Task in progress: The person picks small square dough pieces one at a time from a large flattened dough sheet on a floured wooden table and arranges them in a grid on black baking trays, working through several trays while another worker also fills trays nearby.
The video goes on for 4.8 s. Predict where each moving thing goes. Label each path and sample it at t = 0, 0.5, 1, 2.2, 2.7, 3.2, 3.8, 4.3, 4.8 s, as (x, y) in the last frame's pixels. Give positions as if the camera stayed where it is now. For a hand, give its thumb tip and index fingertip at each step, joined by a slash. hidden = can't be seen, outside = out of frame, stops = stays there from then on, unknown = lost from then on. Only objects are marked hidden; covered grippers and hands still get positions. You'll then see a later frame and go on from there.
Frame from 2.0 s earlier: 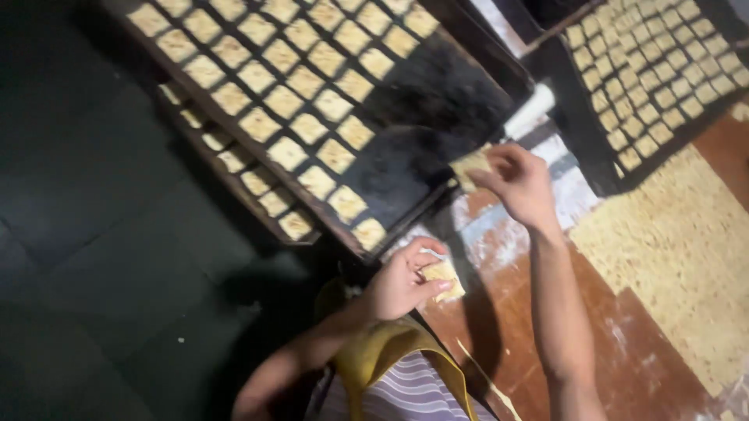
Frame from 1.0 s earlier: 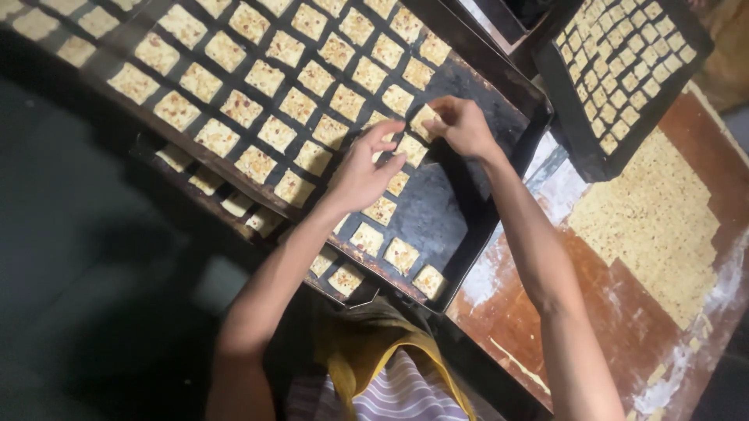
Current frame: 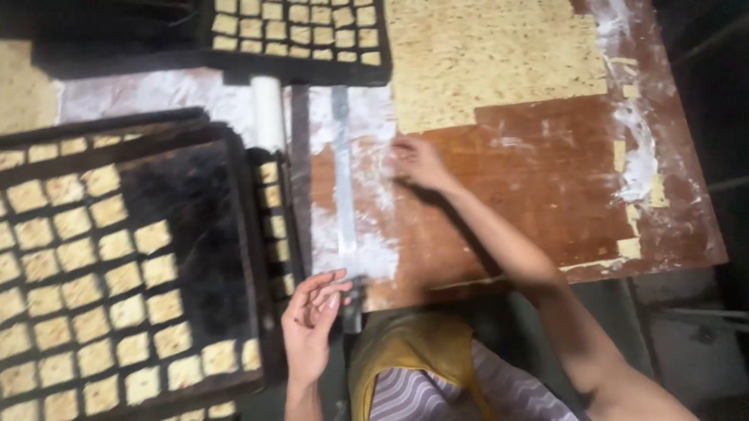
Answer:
square dough piece: hidden hidden hidden (179, 173) (152, 207) (152, 207) (146, 192) (162, 185) (181, 156)
square dough piece: hidden hidden (432, 207) (212, 333) (207, 282) (186, 141) (169, 133) stops
left hand: (336, 297)/(332, 273) (456, 199)/(454, 194) (443, 189)/(443, 189) (186, 368)/(172, 355) (168, 322)/(143, 299) (169, 366)/(126, 336) outside outside/(180, 404) (336, 341)/(319, 316)
right hand: (391, 163)/(391, 145) (461, 121)/(475, 125) (460, 107)/(462, 107) (173, 175)/(174, 165) (155, 267)/(146, 254) (165, 175)/(154, 160) (160, 236)/(153, 218) (166, 206)/(162, 186) (315, 181)/(316, 154)

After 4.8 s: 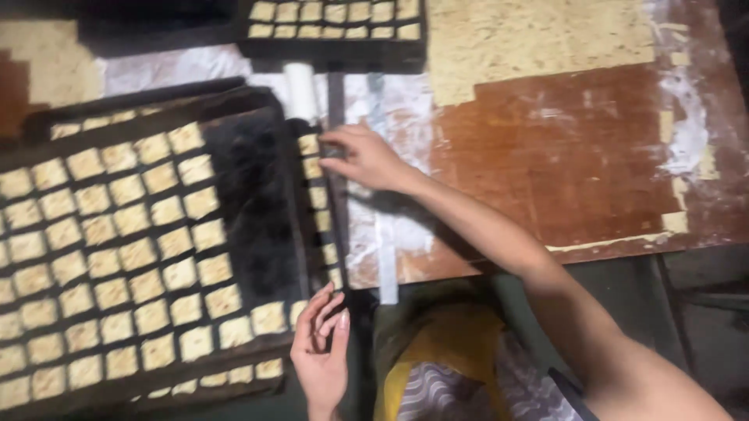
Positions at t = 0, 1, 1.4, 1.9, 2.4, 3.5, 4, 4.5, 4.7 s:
square dough piece: hidden (444, 72) (433, 86) (420, 66) (255, 266) (273, 271) stops
square dough piece: hidden (461, 161) (450, 195) (414, 253) (244, 384) (254, 229) (269, 241) stops
left hand: (346, 319)/(330, 294) (456, 147)/(458, 147) (461, 187)/(450, 179) (421, 252)/(403, 237) (240, 396)/(224, 371) (221, 347)/(218, 318) (352, 340)/(355, 318) (505, 244)/(507, 223) (537, 217)/(537, 200)
right hand: (326, 165)/(328, 138) (468, 142)/(467, 139) (438, 95)/(447, 97) (418, 71)/(424, 50) (264, 266)/(258, 247) (261, 243)/(252, 220) (292, 216)/(294, 151) outside outside

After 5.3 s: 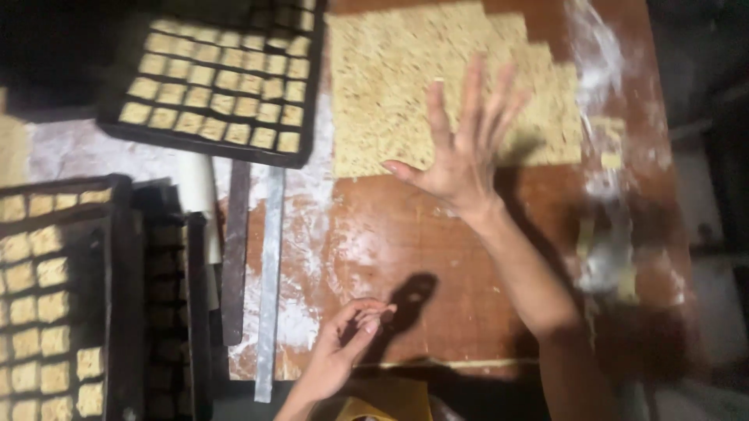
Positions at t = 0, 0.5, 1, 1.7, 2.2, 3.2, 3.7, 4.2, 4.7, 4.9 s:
square dough piece: hidden hidden hidden hidden hidden hidden hidden hidden (533, 121) (491, 184)
square dough piece: hidden hidden hidden hidden hidden hidden (416, 261) (376, 280) (368, 284) (354, 301)
small dough piece: hidden hidden hidden (581, 119) (483, 212) stops
left hand: (375, 327)/(385, 312) (427, 282)/(434, 273) (443, 242)/(446, 236) (437, 253)/(442, 249) (433, 246)/(433, 234) (413, 255)/(417, 247) (412, 253)/(416, 242) (373, 270)/(373, 260) (368, 277)/(369, 264) (353, 302)/(352, 283)
right hand: (385, 168)/(434, 88) (575, 125)/(593, 116) (559, 118)/(580, 105) (580, 109)/(600, 108) (490, 197)/(488, 190) (552, 114)/(565, 110) (500, 151)/(516, 140) (529, 102)/(545, 112) (528, 119)/(540, 115) (486, 185)/(494, 169)

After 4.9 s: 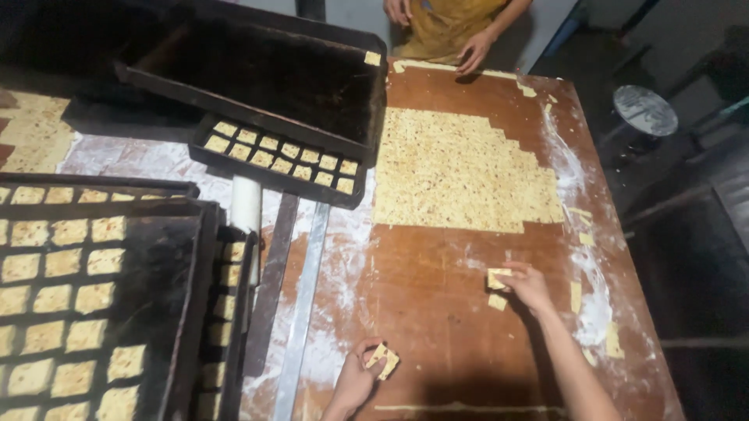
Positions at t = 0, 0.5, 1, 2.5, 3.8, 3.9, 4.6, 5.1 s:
square dough piece: (499, 278) (317, 292) (97, 331) (72, 346) (114, 334) (114, 334) (114, 334) hidden
square dough piece: (383, 360) outside outside outside (43, 332) (36, 334) (30, 322) hidden
left hand: (384, 359)/(382, 343) outside outside outside outside outside outside (423, 366)/(418, 338)
right hand: (499, 275)/(503, 265) (307, 303)/(311, 283) (70, 338)/(67, 316) (62, 361)/(45, 348) (94, 327)/(84, 303) (88, 332)/(82, 306) (273, 325)/(278, 303) (672, 280)/(607, 232)

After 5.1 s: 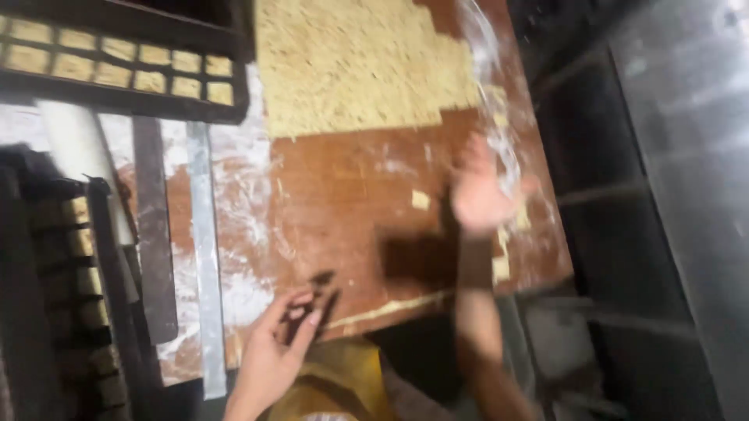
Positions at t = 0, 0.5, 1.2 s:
small dough piece: (420, 200) (420, 200) (363, 223)
left hand: (310, 312)/(304, 285) (356, 232)/(348, 217) (368, 172)/(369, 168)
right hand: (544, 179)/(489, 140) (449, 101)/(448, 107) (385, 144)/(385, 134)

